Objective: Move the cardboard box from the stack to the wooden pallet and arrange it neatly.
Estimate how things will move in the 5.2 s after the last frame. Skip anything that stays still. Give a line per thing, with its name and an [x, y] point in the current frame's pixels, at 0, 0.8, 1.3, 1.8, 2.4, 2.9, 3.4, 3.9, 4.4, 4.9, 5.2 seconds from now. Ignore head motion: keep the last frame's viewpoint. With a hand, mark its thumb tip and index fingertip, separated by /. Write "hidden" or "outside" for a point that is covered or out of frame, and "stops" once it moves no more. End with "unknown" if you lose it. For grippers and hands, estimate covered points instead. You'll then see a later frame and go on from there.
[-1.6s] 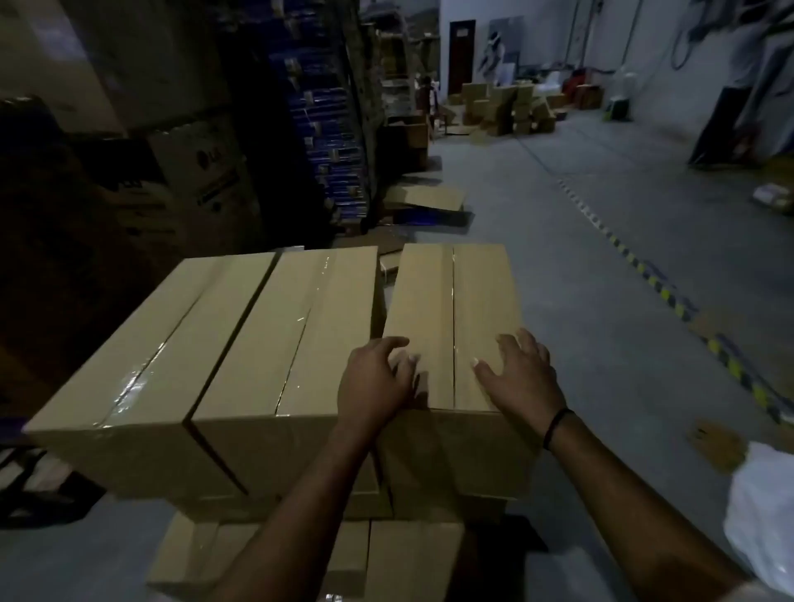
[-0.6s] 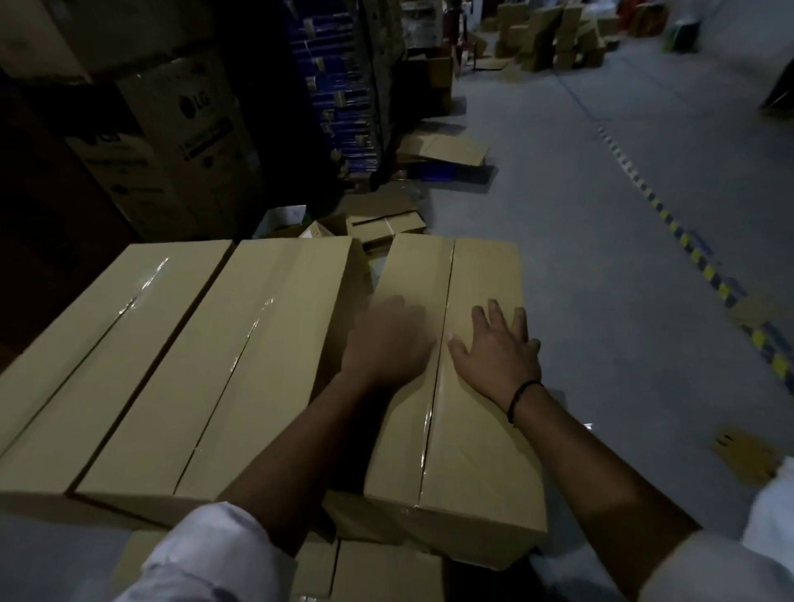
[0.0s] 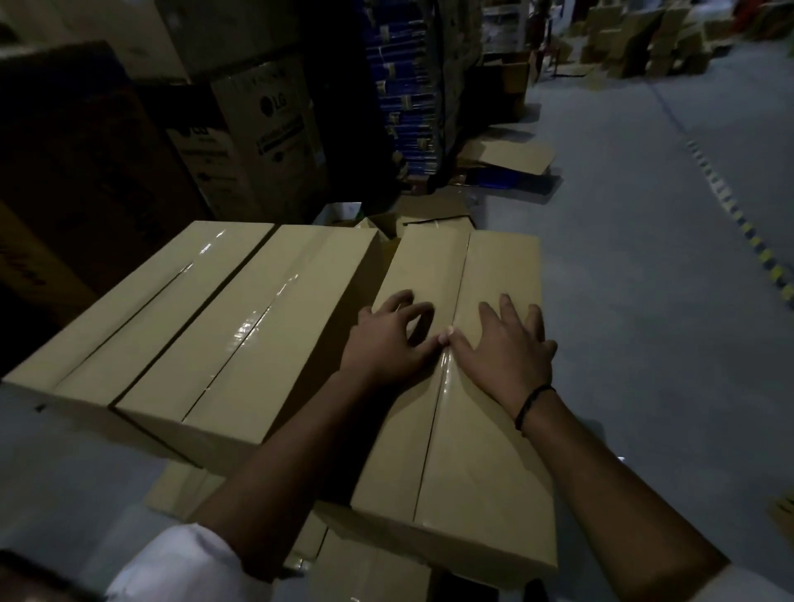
taped brown cardboard box: [452, 372] outside hidden hidden hidden hidden hidden outside outside outside outside
left hand: [450, 336]/[432, 301] outside unknown
right hand: [452, 327]/[484, 303] outside unknown

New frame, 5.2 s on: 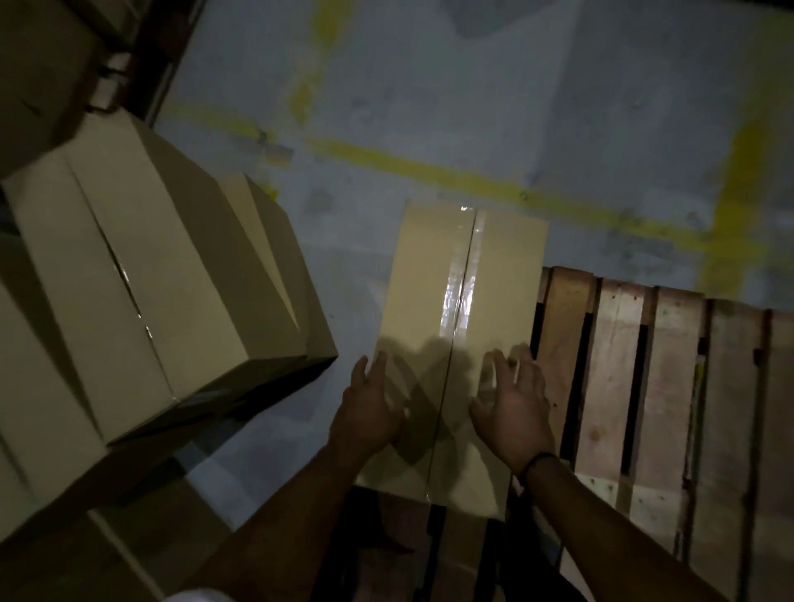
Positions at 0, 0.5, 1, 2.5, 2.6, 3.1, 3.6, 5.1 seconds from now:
taped brown cardboard box: [454, 354] [441, 348] [437, 341] [466, 285] [467, 284] [463, 304] [462, 283] [446, 363]
left hand: [409, 410]/[382, 351] [403, 328]/[381, 282] [401, 333]/[379, 285] [465, 246]/[437, 217] [466, 244]/[437, 216] [467, 246]/[437, 219] [458, 237]/[431, 204] [401, 472]/[374, 423]
right hand: [471, 397]/[496, 349] [418, 260]/[440, 217] [397, 263]/[418, 198] [491, 245]/[520, 221] [492, 245]/[520, 219] [493, 251]/[515, 228] [491, 250]/[515, 221] [455, 479]/[487, 439]

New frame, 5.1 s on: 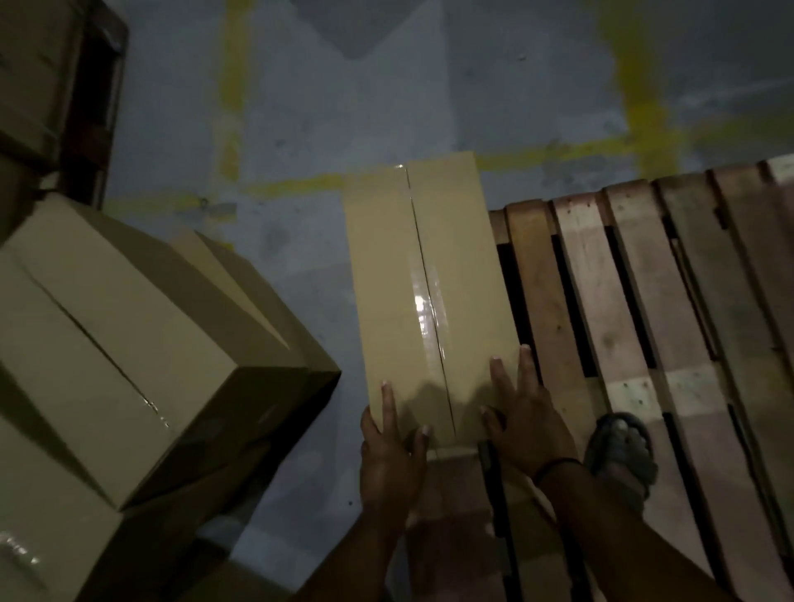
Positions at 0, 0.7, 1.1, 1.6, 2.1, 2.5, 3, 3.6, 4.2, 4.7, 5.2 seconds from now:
taped brown cardboard box: [428, 302] [417, 309] [417, 311] [407, 325] [476, 251] stops
left hand: [426, 423]/[381, 386] [415, 449]/[385, 402] [414, 450]/[383, 404] [397, 487]/[365, 431] outside outside outside outside outside outside unknown
right hand: [482, 410]/[497, 359] [467, 438]/[495, 381] [463, 440]/[494, 384] [442, 470]/[471, 409] outside outside outside outside outside outside unknown

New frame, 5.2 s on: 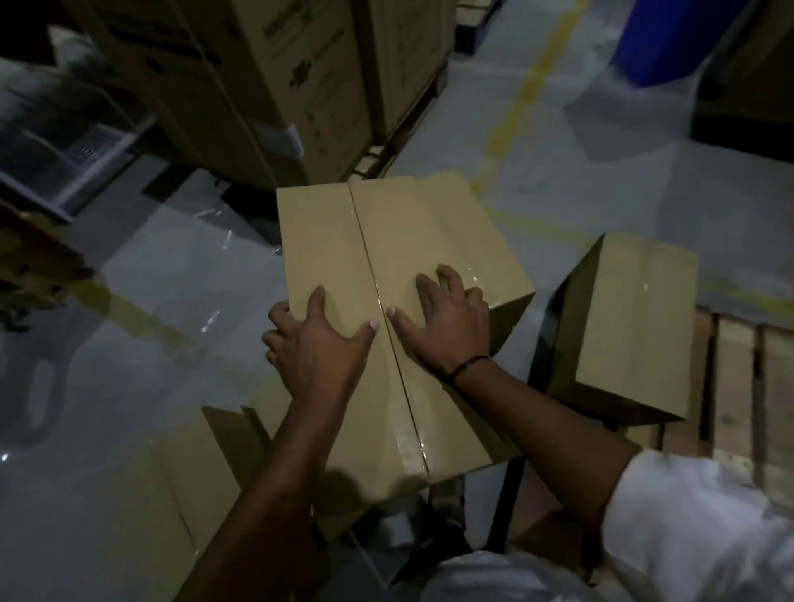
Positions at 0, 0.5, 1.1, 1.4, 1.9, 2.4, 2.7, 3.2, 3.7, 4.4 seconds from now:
taped brown cardboard box: [385, 335] [574, 312] [765, 354] [751, 358] [709, 367] [690, 365] [690, 362] [698, 358] stops
left hand: [375, 318]/[316, 288] [622, 293]/[571, 245] outside outside [776, 352]/[746, 318] [741, 352]/[721, 321] [717, 373]/[715, 344] [694, 421]/[710, 384] stops
right hand: [393, 309]/[421, 277] [635, 287]/[676, 268] outside outside outside [767, 359]/[782, 344] [759, 372]/[778, 351] [758, 413]/outside [748, 420]/outside [771, 384]/outside

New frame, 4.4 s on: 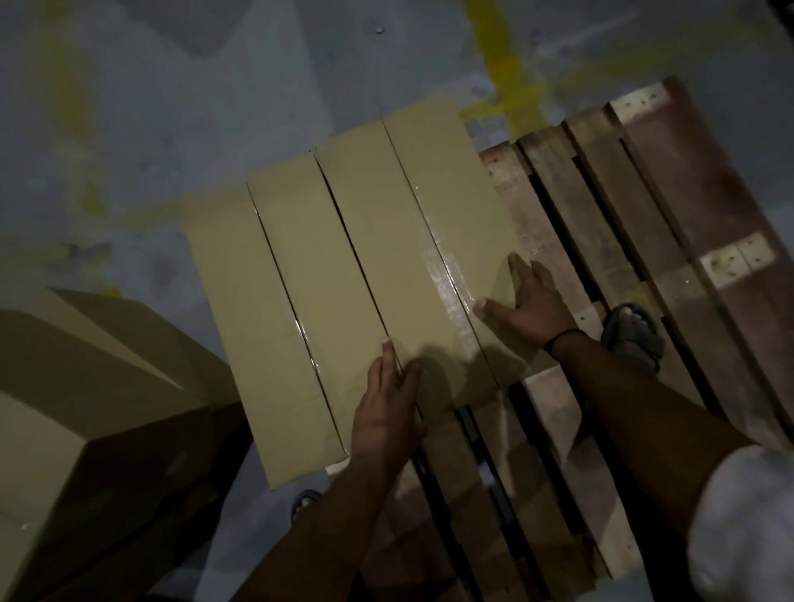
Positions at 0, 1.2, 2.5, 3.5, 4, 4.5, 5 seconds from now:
taped brown cardboard box: [437, 254] [443, 257] [445, 253] [444, 254] [448, 240] stops
left hand: [426, 422]/[419, 354] [440, 418]/[428, 352] [416, 339]/[392, 327] [399, 371]/[386, 336] [359, 374]/[369, 355] outside outside
right hand: [481, 303]/[514, 255] [470, 323]/[509, 264] [475, 318]/[510, 269] [473, 330]/[499, 274] [399, 345]/[419, 285] outside/[240, 560] unknown

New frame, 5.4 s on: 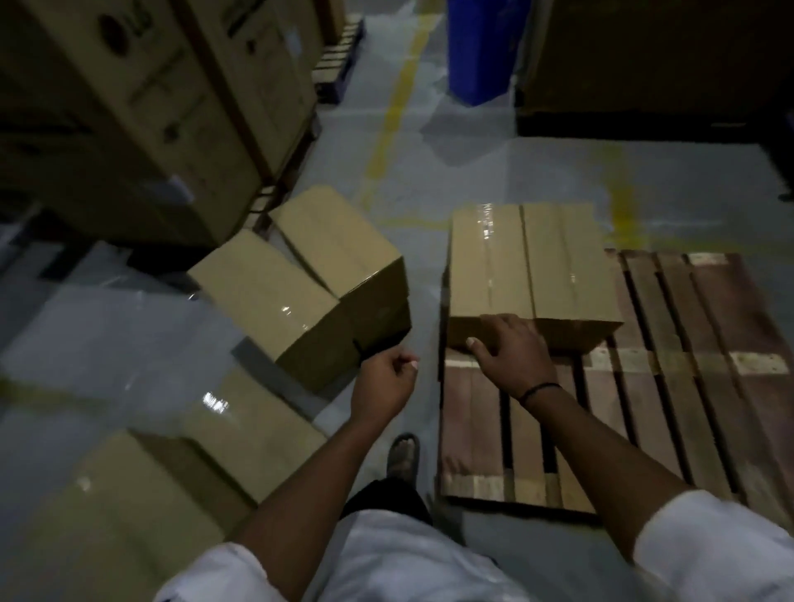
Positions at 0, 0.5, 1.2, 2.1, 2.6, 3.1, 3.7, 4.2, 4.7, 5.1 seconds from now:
taped brown cardboard box: [105, 528] [105, 528] [105, 528] [108, 550] [100, 586] outside outside outside outside outside
left hand: [414, 362]/[417, 361] [254, 469]/[261, 464] outside [128, 552]/[89, 548] [121, 575]/[83, 533] [349, 600]/[314, 494] outside/[764, 517] outside outside outside
right hand: [471, 341]/[481, 318] [309, 434]/[323, 402] [123, 564]/[137, 514] [132, 546]/[140, 498] [127, 553]/[160, 487] [353, 551]/[408, 487] outside outside outside outside

